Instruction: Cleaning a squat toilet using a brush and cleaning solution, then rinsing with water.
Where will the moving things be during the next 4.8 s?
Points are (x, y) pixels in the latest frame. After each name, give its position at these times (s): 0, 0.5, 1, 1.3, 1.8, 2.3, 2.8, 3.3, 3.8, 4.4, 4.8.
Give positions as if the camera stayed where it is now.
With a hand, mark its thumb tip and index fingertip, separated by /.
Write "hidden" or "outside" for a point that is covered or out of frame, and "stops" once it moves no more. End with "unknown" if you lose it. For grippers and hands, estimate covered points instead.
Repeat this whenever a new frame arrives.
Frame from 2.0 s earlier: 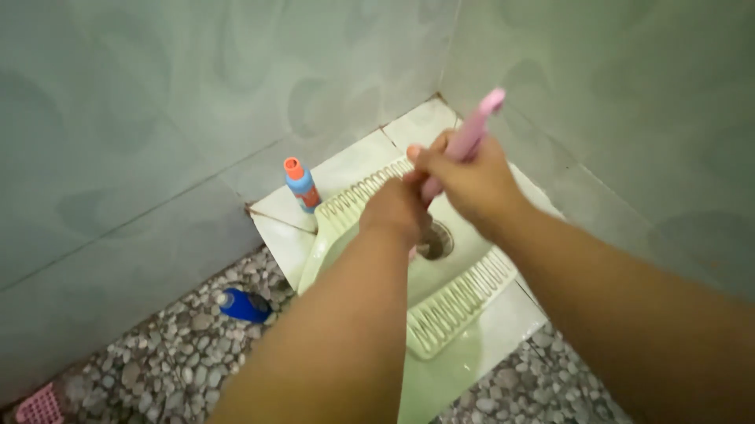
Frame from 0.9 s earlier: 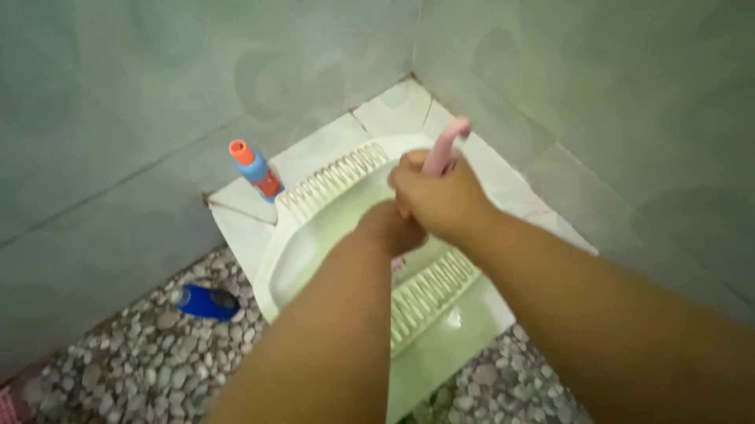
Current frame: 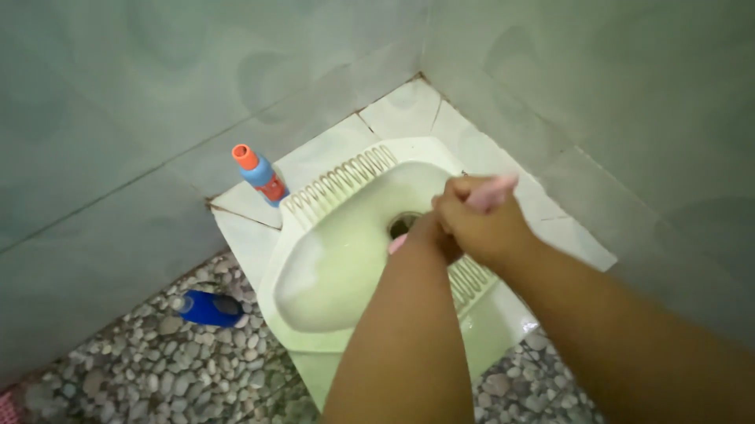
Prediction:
pink long-handled toilet brush: (446, 214) (456, 221) (485, 204) (448, 232) (442, 243) (428, 257) (402, 260) (400, 254) (413, 254) (429, 204) (421, 181)
left hand: (452, 216)/(448, 221) (472, 217)/(467, 221) (479, 230)/(472, 236) (480, 251)/(470, 254) (463, 243)/(468, 242) (427, 266)/(431, 260) (421, 255)/(425, 253) (433, 251)/(433, 250) (433, 252)/(432, 252) (435, 202)/(438, 210) (428, 182)/(418, 187)
right hand: (444, 198)/(456, 219) (437, 204)/(450, 223) (465, 179)/(481, 196) (446, 221)/(458, 243) (439, 235)/(453, 257) (438, 233)/(450, 256) (396, 257)/(406, 274) (386, 255)/(398, 270) (402, 252)/(413, 268) (423, 188)/(444, 209) (434, 132)/(444, 152)

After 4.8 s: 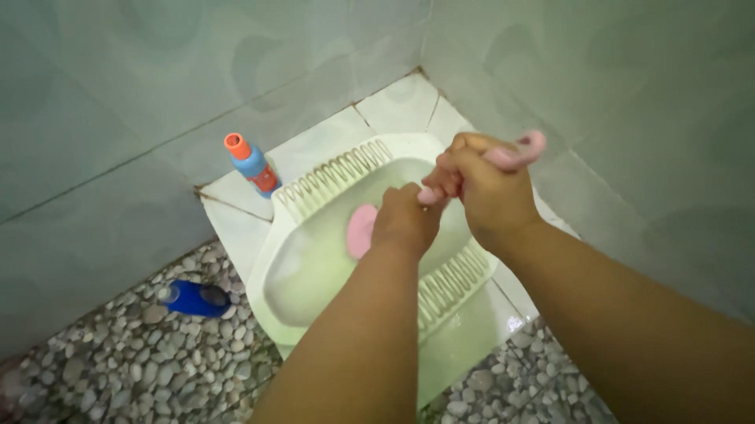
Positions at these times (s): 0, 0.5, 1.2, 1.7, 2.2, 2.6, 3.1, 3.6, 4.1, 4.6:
pink long-handled toilet brush: (427, 197) (439, 189) (470, 145) (480, 141) (472, 156) (461, 178) (449, 164) (448, 155) (441, 126) (432, 130)
left hand: (432, 195)/(421, 199) (449, 190)/(446, 201) (472, 165)/(472, 167) (482, 162)/(484, 162) (476, 176)/(478, 175) (475, 172)/(475, 173) (465, 183)/(465, 171) (463, 170)/(462, 160) (454, 137)/(449, 153) (448, 145)/(443, 147)
right hand: (447, 151)/(457, 172) (426, 153)/(443, 176) (468, 87)/(476, 106) (479, 71)/(488, 92) (468, 100)/(483, 120) (455, 144)/(472, 156) (444, 134)/(460, 148) (435, 127)/(452, 137) (415, 44)/(444, 53) (410, 61)/(451, 87)

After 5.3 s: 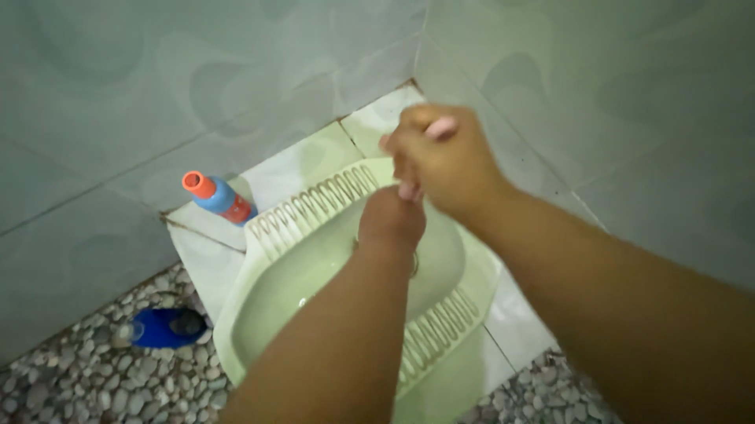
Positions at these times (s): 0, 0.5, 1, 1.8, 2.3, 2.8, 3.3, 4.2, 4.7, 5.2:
pink long-handled toilet brush: (409, 188) (426, 189) (423, 222) (448, 240) (435, 205) (460, 113) (434, 41) (429, 49) (408, 49) (420, 36)
left hand: (418, 190)/(415, 202) (434, 224)/(413, 206) (423, 256)/(428, 259) (452, 269)/(446, 285) (431, 232)/(427, 231) (459, 123)/(452, 112) (439, 20)/(443, 5) (401, 18)/outside outside outside
right hand: (395, 135)/(409, 159) (428, 122)/(452, 142) (427, 196)/(460, 228) (430, 233)/(455, 274) (388, 156)/(419, 181) (447, 6)/outside outside outside outside outside

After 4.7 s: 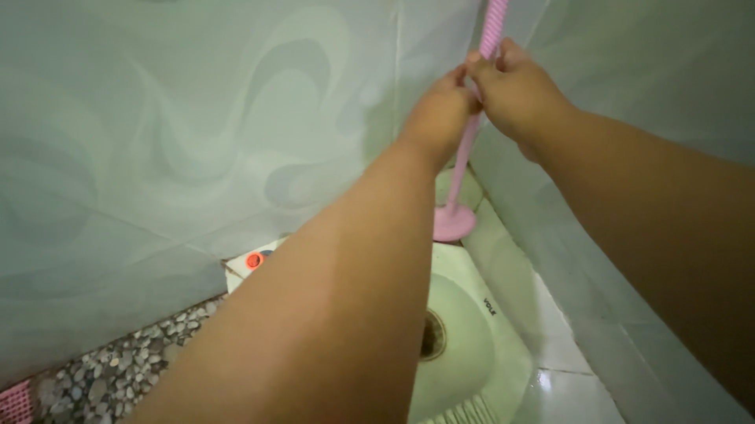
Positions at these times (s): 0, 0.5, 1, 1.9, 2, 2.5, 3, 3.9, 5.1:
pink long-handled toilet brush: (471, 127) (485, 118) stops
left hand: (481, 90)/(486, 70) (409, 98)/(412, 99) (304, 205)/(318, 191) outside outside outside outside outside outside
right hand: (472, 58)/(484, 55) (560, 65)/(524, 95) (567, 188)/(509, 181) outside outside outside outside outside outside

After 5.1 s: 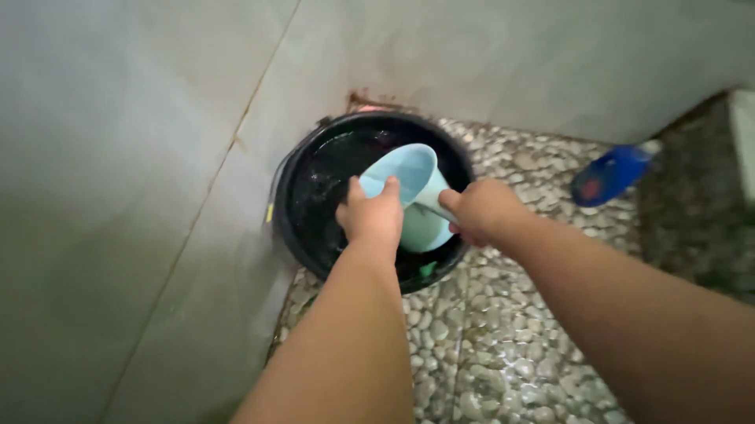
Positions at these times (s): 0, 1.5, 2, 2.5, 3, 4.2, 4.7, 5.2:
light blue water dipper: (413, 194) hidden hidden hidden outside hidden hidden hidden
left hand: (397, 174)/(359, 177) outside outside outside outside outside outside outside
right hand: (439, 200)/(457, 231) outside outside outside outside outside outside outside

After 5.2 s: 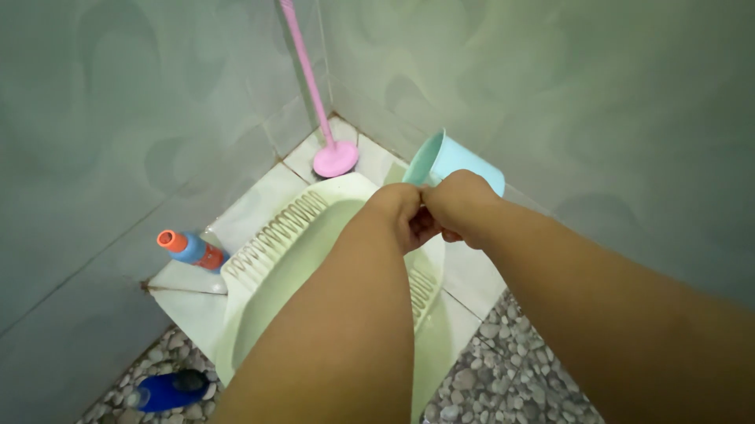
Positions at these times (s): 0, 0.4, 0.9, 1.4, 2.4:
light blue water dipper: (454, 168) (448, 212) (412, 322) outside outside
left hand: (432, 196)/(436, 197) (434, 232)/(444, 241) (413, 315)/(423, 345) (382, 419)/outside outside
right hand: (420, 188)/(440, 216) (420, 232)/(441, 268) (400, 351)/(420, 394) outside outside

